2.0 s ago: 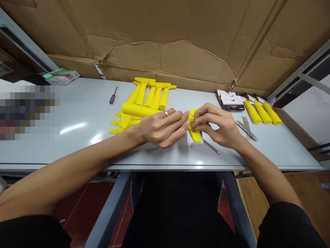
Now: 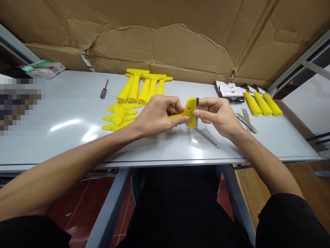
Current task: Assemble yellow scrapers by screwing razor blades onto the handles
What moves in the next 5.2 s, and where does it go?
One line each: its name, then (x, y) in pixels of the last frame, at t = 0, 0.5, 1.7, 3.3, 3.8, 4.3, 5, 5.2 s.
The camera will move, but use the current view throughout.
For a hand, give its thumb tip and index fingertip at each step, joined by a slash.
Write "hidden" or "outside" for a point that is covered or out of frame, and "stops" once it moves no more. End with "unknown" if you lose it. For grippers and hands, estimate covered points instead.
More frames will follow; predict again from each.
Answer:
yellow scraper with razor blade: (188, 112) (189, 114) (181, 102) (185, 110) (185, 117) stops
left hand: (190, 119)/(180, 118) (192, 122)/(181, 119) (189, 109)/(179, 96) (189, 118)/(181, 106) (189, 123)/(182, 112) (188, 125)/(183, 114) stops
right hand: (195, 115)/(189, 107) (194, 115)/(188, 107) (230, 113)/(227, 114) (244, 114)/(242, 109) (233, 109)/(231, 108) (231, 106)/(228, 106) (204, 100)/(207, 98) (195, 111)/(196, 112)

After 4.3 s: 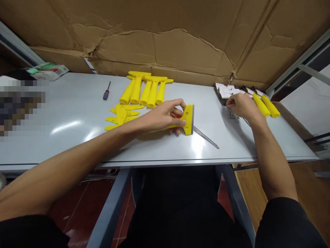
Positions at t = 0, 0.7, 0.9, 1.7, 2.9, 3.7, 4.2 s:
long red-handled screwdriver: (196, 130) (196, 130) (196, 130) (196, 130) (196, 130) (196, 130) (206, 111)
left hand: (189, 126)/(184, 115) (190, 126)/(185, 115) (189, 125)/(185, 116) (191, 127)/(186, 118) (191, 128)/(187, 119) (193, 116)/(184, 113) (182, 118)/(180, 116)
right hand: (230, 108)/(227, 108) (204, 102)/(207, 101) (195, 113)/(196, 113) (189, 118)/(189, 116) (190, 118)/(189, 117) (203, 101)/(202, 98) (203, 113)/(201, 89)

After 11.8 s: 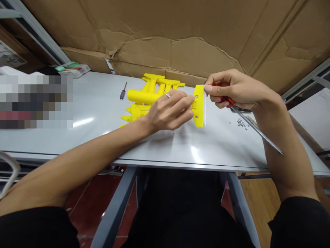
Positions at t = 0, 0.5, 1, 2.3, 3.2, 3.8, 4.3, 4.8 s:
yellow scraper with razor blade: (196, 104) (195, 104) (197, 106) (198, 120) (203, 131) (186, 128) stops
long red-handled screwdriver: (245, 118) (241, 120) (244, 103) (258, 93) (255, 79) (241, 79) (238, 81) (237, 80)
left hand: (186, 107)/(188, 112) (184, 107)/(185, 111) (190, 107)/(194, 108) (198, 122)/(200, 108) (196, 133)/(196, 137) (203, 141)/(197, 146) (205, 142)/(203, 148) (204, 142)/(203, 147)
right hand: (203, 91)/(213, 94) (200, 95)/(212, 95) (230, 78)/(225, 73) (258, 73)/(253, 67) (269, 45)/(276, 28) (256, 48)/(263, 29) (250, 50)/(257, 34) (252, 48)/(257, 30)

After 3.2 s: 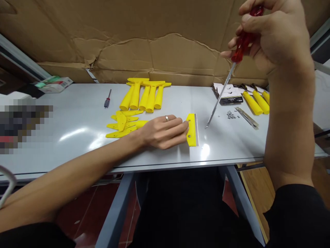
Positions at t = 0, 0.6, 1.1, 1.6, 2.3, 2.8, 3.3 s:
yellow scraper with razor blade: (190, 129) (171, 128) (169, 127) stops
long red-handled screwdriver: (233, 68) (219, 70) (214, 73) stops
left hand: (182, 132)/(183, 136) (189, 139)/(185, 144) (191, 140)/(191, 146) (190, 140)/(190, 145) (191, 140)/(188, 139) stops
right hand: (239, 30)/(242, 11) (226, 36)/(229, 14) (220, 39)/(222, 20) (221, 36)/(222, 16) (224, 32)/(224, 12) (226, 31)/(225, 11) (225, 32)/(224, 14)

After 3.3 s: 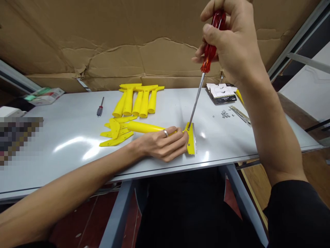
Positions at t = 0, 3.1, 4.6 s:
yellow scraper with razor blade: (162, 130) (175, 127) (175, 127)
long red-handled screwdriver: (204, 73) (215, 79) (216, 78)
left hand: (185, 142)/(183, 142) (181, 131)/(179, 123) (179, 135)/(177, 121)
right hand: (209, 34)/(205, 17) (213, 51)/(221, 42) (213, 50)/(218, 43)

